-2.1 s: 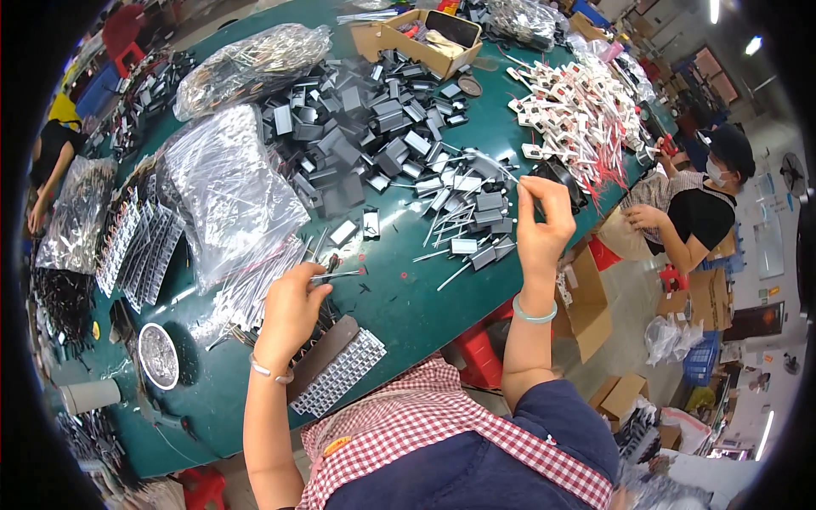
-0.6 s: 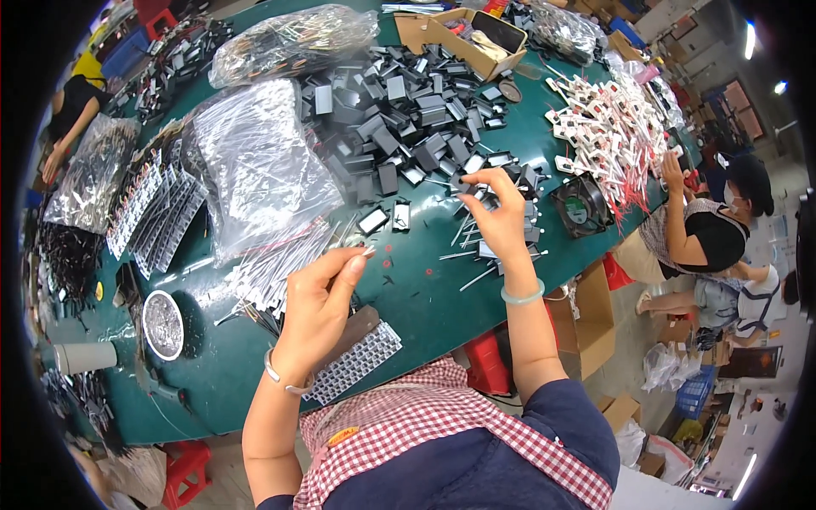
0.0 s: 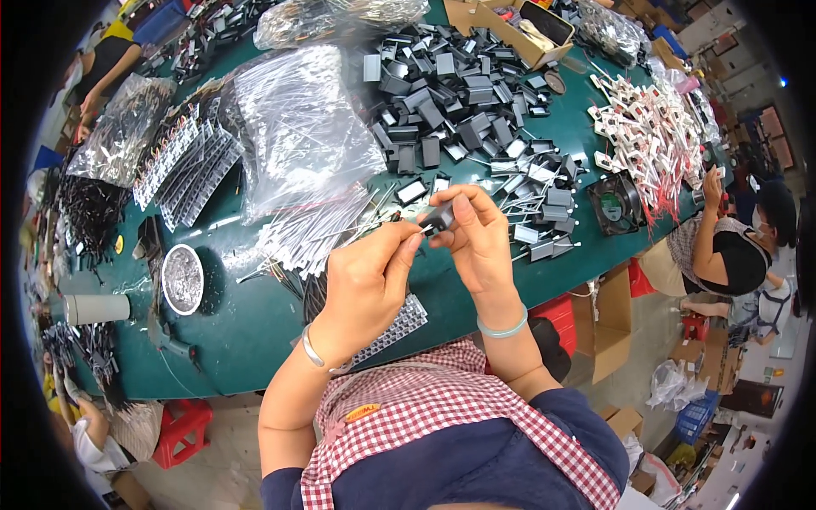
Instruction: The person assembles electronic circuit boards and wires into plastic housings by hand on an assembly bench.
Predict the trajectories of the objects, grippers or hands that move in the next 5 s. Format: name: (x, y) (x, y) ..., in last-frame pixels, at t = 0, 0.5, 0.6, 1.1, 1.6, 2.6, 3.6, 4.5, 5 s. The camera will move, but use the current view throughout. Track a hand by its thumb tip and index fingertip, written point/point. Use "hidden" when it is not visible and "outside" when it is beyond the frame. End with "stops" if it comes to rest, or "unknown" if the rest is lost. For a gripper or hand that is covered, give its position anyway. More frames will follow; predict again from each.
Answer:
dark plastic housing: (439, 218) (438, 227) (440, 229) (442, 231) (441, 232) (545, 177) hidden hidden hidden
dark plastic housing: (441, 184) (441, 184) (441, 184) (441, 184) (441, 184) (441, 184) (454, 158) (431, 213) (414, 249)
short white wire: hidden hidden hidden hidden hidden hidden (365, 203) (400, 216) (395, 239)
left hand: (416, 240)/(416, 232) (416, 247)/(415, 241) (416, 248)/(415, 242) (413, 249)/(414, 248) (407, 249)/(408, 249) (396, 242)/(389, 230) (354, 219)/(349, 217) (389, 230)/(396, 215) (390, 246)/(396, 238)
right hand: (459, 199)/(443, 194) (454, 204)/(442, 207) (454, 206)/(443, 208) (446, 211)/(445, 210) (435, 217)/(447, 211) (579, 184)/(578, 186) (457, 183)/(454, 157) (433, 227)/(432, 192) (450, 240)/(391, 216)

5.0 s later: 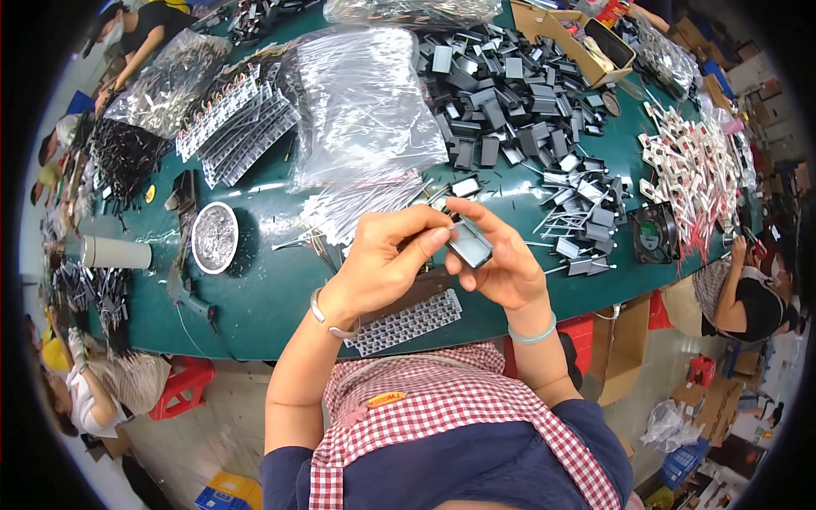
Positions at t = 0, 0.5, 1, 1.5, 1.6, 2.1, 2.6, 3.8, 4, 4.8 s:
dark plastic housing: (469, 242) (474, 213) (484, 223) (456, 223) (452, 223) (623, 191) hidden hidden hidden hidden
dark plastic housing: hidden hidden hidden hidden hidden hidden (567, 158) (500, 207) (500, 212) (496, 237)
short white wire: (450, 229) (452, 222) (449, 229) (435, 240) (434, 241) hidden hidden hidden hidden hidden
short white wire: hidden hidden hidden hidden hidden hidden (413, 202) (462, 206) (464, 218) (464, 228)
left hand: (444, 236)/(451, 229) (442, 234)/(443, 225) (438, 235)/(437, 230) (445, 246)/(435, 244) (444, 248)/(433, 244) (410, 228)/(405, 212) (401, 221)/(395, 214) (447, 224)/(464, 201) (445, 231)/(460, 216) (452, 239)/(454, 226)
right hand: (505, 239)/(447, 206) (470, 236)/(480, 180) (451, 249)/(495, 195) (454, 245)/(466, 224) (448, 241)/(456, 234) (618, 201)/(623, 200) (557, 160)/(572, 147) (496, 226)/(498, 186) (503, 233)/(496, 197) (489, 257)/(493, 223)

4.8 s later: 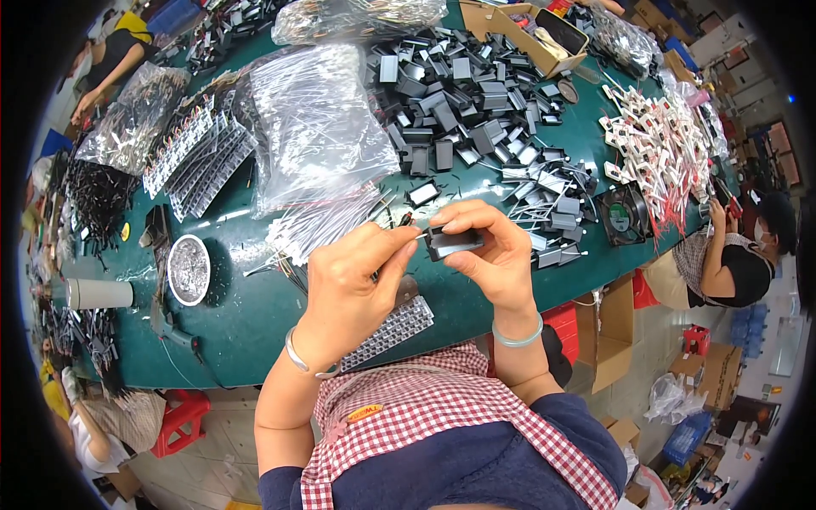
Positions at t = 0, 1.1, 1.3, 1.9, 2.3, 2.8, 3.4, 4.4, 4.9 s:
dark plastic housing: (454, 241) (431, 258) (443, 258) (583, 175) hidden hidden hidden hidden hidden
dark plastic housing: hidden hidden hidden hidden hidden (528, 145) (450, 188) (454, 200) (445, 205)
short white wire: hidden hidden hidden hidden (376, 209) (387, 204) (433, 210) (423, 216) (426, 221)
left hand: (411, 247)/(411, 235) (416, 247)/(407, 257) (431, 242)/(419, 255) (405, 234)/(401, 236) (362, 234)/(358, 232) (373, 231)/(382, 212) (426, 220)/(427, 209) (422, 228)/(419, 225) (422, 226)/(426, 225)
right hand: (448, 262)/(450, 227) (431, 253)/(437, 241) (444, 253)/(452, 242) (593, 190)/(598, 190) (562, 186)/(568, 187) (527, 158)/(528, 143) (453, 195)/(447, 190) (445, 209)/(457, 202) (441, 211)/(438, 202)

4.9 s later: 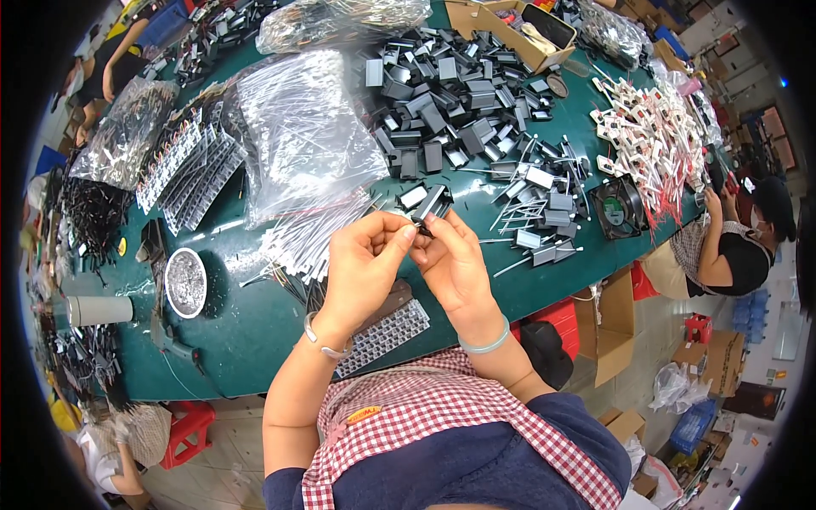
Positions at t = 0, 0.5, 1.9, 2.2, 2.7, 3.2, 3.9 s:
dark plastic housing: (433, 209) (435, 209) (415, 217) (424, 226) hidden hidden hidden
short white wire: (416, 226) (416, 226) (399, 238) (408, 241) hidden hidden hidden
left hand: (411, 232)/(415, 230) (411, 233)/(410, 231) (407, 239)/(399, 235) (414, 243)/(405, 238) (368, 240)/(364, 235) (353, 242)/(354, 236) (365, 228)/(355, 230)
right hand: (430, 216)/(427, 206) (431, 216)/(431, 210) (419, 233)/(417, 229) (440, 226)/(442, 226) (547, 183)/(553, 181) (501, 138)/(514, 135) (474, 164)/(481, 160)

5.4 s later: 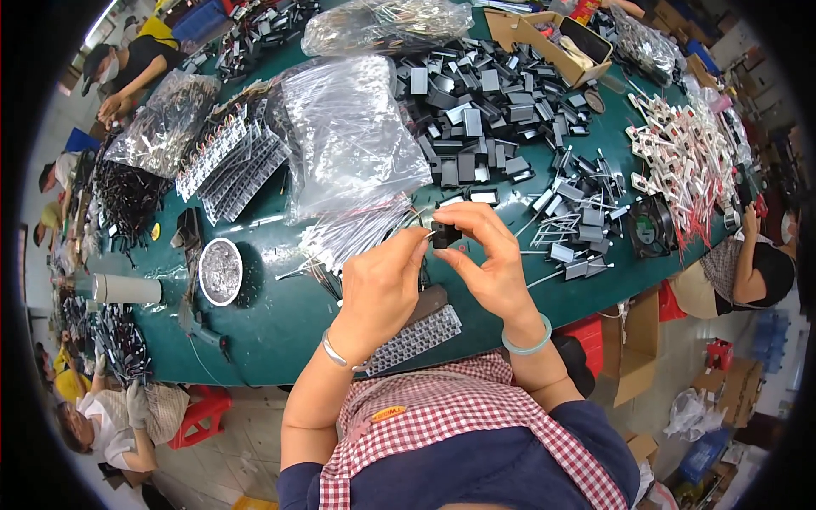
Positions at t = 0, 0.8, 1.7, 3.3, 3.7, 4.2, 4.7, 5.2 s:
dark plastic housing: hidden hidden hidden (488, 197) (475, 207) (473, 219) stops
short white wire: hidden hidden hidden (451, 213) (444, 219) (438, 225) (437, 233) (435, 237)
left hand: (423, 245)/(424, 238) (432, 249)/(422, 250) (428, 251)/(418, 251) (429, 230)/(436, 216) (433, 230)/(438, 217) (428, 237)/(432, 228) (426, 244)/(428, 237) (426, 248)/(426, 242)
right hand: (440, 256)/(440, 218) (455, 254)/(444, 234) (538, 216)/(540, 213) (495, 206)/(494, 168) (493, 212)/(481, 175) (479, 235)/(491, 186) (477, 241)/(486, 197) (484, 233)/(481, 193)

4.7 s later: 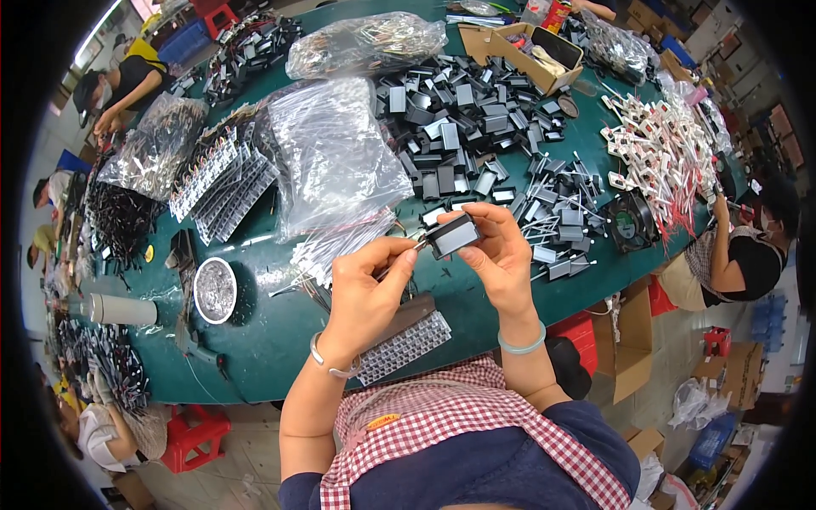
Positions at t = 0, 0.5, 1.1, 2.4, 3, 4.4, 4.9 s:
dark plastic housing: (453, 236) (454, 233) (444, 239) (527, 192) hidden hidden hidden
dark plastic housing: hidden hidden hidden hidden (504, 195) (439, 224) (427, 249)
short white wire: hidden hidden hidden hidden (395, 218) (423, 236) (414, 243)
left hand: (412, 254)/(413, 247) (411, 258)/(412, 253) (413, 256)/(411, 249) (409, 258)/(394, 244) (385, 244)/(383, 240) (414, 241)/(411, 236) (418, 249)/(413, 257)
right hand: (459, 248)/(464, 206) (465, 240)/(461, 203) (451, 250)/(458, 205) (563, 188)/(566, 187) (517, 191)/(527, 180) (443, 240)/(433, 217) (433, 253)/(432, 233)

